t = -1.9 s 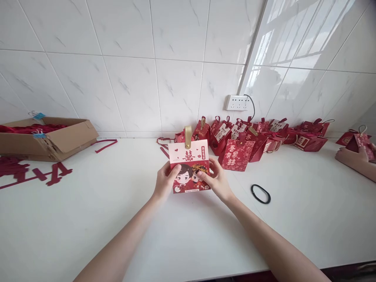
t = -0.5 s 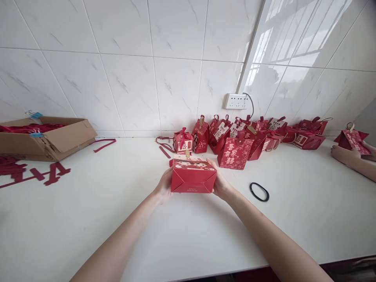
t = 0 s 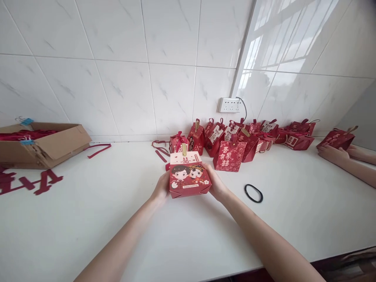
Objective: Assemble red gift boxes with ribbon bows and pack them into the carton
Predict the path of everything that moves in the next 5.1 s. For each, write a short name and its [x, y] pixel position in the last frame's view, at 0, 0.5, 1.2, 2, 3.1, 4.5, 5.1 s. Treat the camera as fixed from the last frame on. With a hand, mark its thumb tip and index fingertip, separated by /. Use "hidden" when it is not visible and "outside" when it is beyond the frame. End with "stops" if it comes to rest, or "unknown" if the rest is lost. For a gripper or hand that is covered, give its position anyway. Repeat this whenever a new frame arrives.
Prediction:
red gift box with cartoon couple and gold handle: [189, 175] [192, 177] [192, 166] [192, 164] [187, 194] stops
left hand: [177, 169]/[181, 171] [176, 170]/[182, 163] [190, 183]/[185, 168] [188, 181]/[179, 166] [186, 176]/[184, 172] [189, 177]/[188, 178] [194, 184]/[191, 179]
right hand: [201, 162]/[192, 166] [204, 160]/[193, 165] [209, 159]/[200, 161] [195, 186]/[210, 158] [191, 176]/[193, 173] [192, 176]/[192, 180] unknown

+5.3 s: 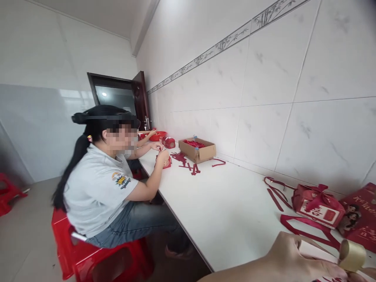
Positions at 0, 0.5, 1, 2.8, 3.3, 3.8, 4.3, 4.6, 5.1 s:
red gift box with cartoon couple and gold handle: [329, 268] outside outside hidden outside outside outside outside outside
left hand: outside/[344, 263] outside/[288, 247] outside/[293, 256] outside outside outside/[266, 256] outside/[245, 246] outside/[244, 246] outside/[277, 246]

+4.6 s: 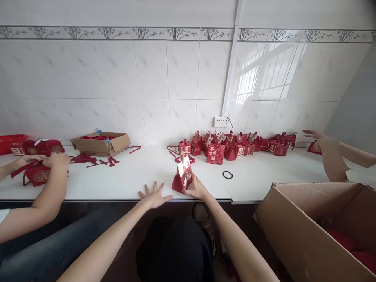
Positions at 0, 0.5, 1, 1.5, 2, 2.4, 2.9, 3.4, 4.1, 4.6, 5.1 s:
red gift box with cartoon couple and gold handle: [183, 176] [183, 173] [182, 173] [182, 175] [181, 177] [181, 178] [181, 178] [202, 184] [274, 242] outside hidden
left hand: [174, 196]/[163, 184] [183, 178]/[172, 168] [180, 165]/[177, 161] [181, 164]/[181, 167] [182, 166]/[183, 167] [182, 165]/[183, 167] [180, 171]/[179, 166] unknown
right hand: [183, 191]/[189, 171] [181, 193]/[191, 170] [188, 160]/[188, 151] [185, 163]/[184, 163] [185, 164]/[184, 167] [184, 165]/[184, 167] [186, 168]/[186, 161] [193, 195]/[204, 183] [319, 268]/[296, 253] unknown

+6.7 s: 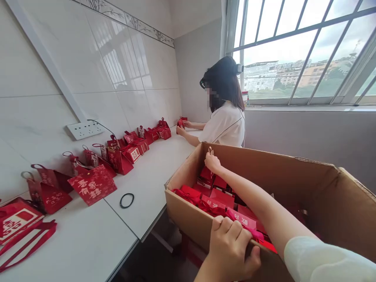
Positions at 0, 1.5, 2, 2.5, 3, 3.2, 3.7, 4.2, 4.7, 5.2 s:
red gift box with satin ribbon bow: [132, 153] [132, 153] [132, 153] [134, 154] [128, 153] [53, 212] outside outside outside outside
left hand: [255, 246]/[249, 243] [71, 262]/[82, 257] [99, 257]/[103, 260] [103, 258]/[103, 261] [73, 255]/[79, 253] outside/[28, 275] outside outside outside outside
right hand: [204, 162]/[207, 158] [141, 167]/[144, 165] [136, 161]/[137, 156] [133, 162]/[137, 156] [125, 158]/[138, 147] [57, 226]/[78, 194] outside outside/[13, 247] outside/[7, 276] outside/[16, 258]

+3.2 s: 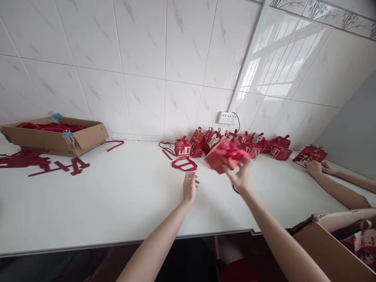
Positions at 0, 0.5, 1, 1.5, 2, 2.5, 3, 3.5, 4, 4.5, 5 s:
red gift box with satin ribbon bow: [225, 156] [181, 159] [185, 166] [186, 168] stops
left hand: [194, 176]/[196, 175] [169, 158]/[173, 151] [181, 169]/[174, 154] [184, 174]/[176, 157] [184, 170]/[176, 158] [179, 168]/[177, 167] [179, 167]/[177, 168] [179, 164]/[176, 167] [179, 165]/[174, 162] [178, 166]/[172, 163] [176, 165]/[169, 164]
right hand: [225, 165]/[237, 155] [183, 173]/[189, 158] [196, 161]/[200, 158] [196, 165]/[197, 169] [199, 159]/[199, 164] [196, 162]/[197, 162] [194, 164]/[195, 168] [196, 166]/[199, 172] stops

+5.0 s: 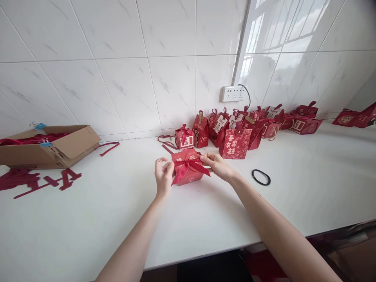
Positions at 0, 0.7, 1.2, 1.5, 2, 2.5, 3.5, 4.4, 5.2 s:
left hand: [175, 162]/[166, 162] [186, 164]/[171, 153] [185, 163]/[171, 155] [183, 162]/[167, 155] [182, 162]/[167, 156] [182, 162]/[167, 156] [186, 165]/[171, 157] [185, 163]/[168, 154] [175, 158]/[173, 163]
right hand: [200, 156]/[205, 162] [199, 157]/[206, 165] [201, 152]/[195, 159] [194, 168]/[200, 171] [193, 178]/[201, 174] [195, 182]/[203, 174] [198, 157]/[202, 164] [193, 160]/[199, 167] [196, 160]/[197, 165]

